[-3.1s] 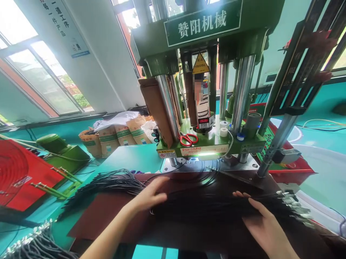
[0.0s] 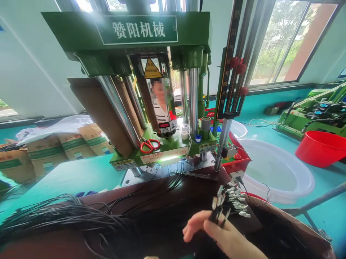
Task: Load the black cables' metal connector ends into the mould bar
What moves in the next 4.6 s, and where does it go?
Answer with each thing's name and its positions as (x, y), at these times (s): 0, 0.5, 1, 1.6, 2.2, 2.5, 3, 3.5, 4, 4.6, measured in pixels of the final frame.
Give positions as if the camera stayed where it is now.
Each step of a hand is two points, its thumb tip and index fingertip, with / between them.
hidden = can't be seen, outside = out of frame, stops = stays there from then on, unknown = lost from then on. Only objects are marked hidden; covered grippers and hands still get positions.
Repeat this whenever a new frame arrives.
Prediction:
small bunch of black cables with metal connectors: (217, 214) (204, 221) (200, 215) (198, 221) (179, 203) (175, 202) (201, 210) (205, 210) (205, 207) (205, 207)
long dark metal mould bar: (201, 176) (201, 176) (201, 176) (201, 176) (199, 177) (206, 186) (210, 193) stops
right hand: (206, 221)/(191, 225) (199, 188)/(189, 182) (200, 195)/(186, 193) (186, 206)/(175, 197) (212, 183)/(205, 181) (218, 196)/(214, 197) (218, 200)/(210, 199) (217, 203)/(210, 197) (216, 205)/(210, 196) (217, 203)/(210, 194)

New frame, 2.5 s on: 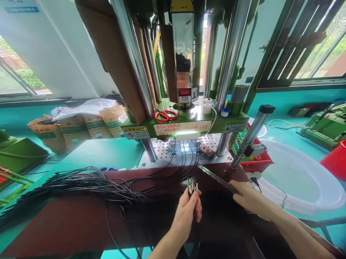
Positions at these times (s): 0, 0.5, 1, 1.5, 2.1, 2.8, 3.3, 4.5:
small bunch of black cables with metal connectors: (192, 191) (218, 204) (222, 205) (222, 202) (222, 202) (209, 188) (212, 194) (217, 199)
long dark metal mould bar: (222, 182) (229, 189) (228, 189) (225, 187) (226, 188) (228, 189) (226, 190) (224, 192)
left hand: (198, 189)/(200, 194) (225, 208)/(222, 212) (231, 211)/(227, 214) (225, 203)/(225, 209) (228, 205)/(225, 212) (211, 188)/(213, 199) (224, 198)/(216, 205) (216, 190)/(211, 198)
right hand: (236, 194)/(230, 194) (238, 199)/(228, 195) (237, 201)/(226, 194) (236, 203)/(227, 192) (236, 201)/(226, 191) (238, 200)/(229, 191) (238, 203)/(226, 193) (236, 204)/(225, 194)

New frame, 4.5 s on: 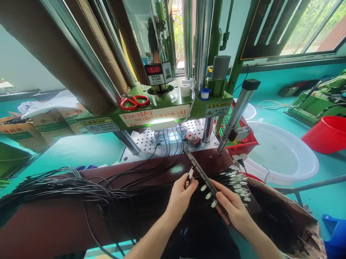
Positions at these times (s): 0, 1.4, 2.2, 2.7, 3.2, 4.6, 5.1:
small bunch of black cables with metal connectors: (199, 187) (201, 192) (201, 193) (207, 184) (198, 192) (205, 179) (225, 181)
long dark metal mould bar: (206, 180) (204, 181) (203, 183) (211, 175) (201, 184) (211, 175) (233, 178)
left hand: (198, 179)/(193, 187) (189, 176)/(191, 181) (192, 175)/(187, 191) (176, 184)/(176, 186) (187, 175)/(182, 180) (175, 232)/(171, 239) unknown
right hand: (217, 191)/(209, 180) (217, 192)/(209, 181) (215, 196)/(207, 183) (221, 189)/(215, 178) (217, 195)/(208, 185) (221, 188)/(215, 176) (245, 202)/(239, 184)

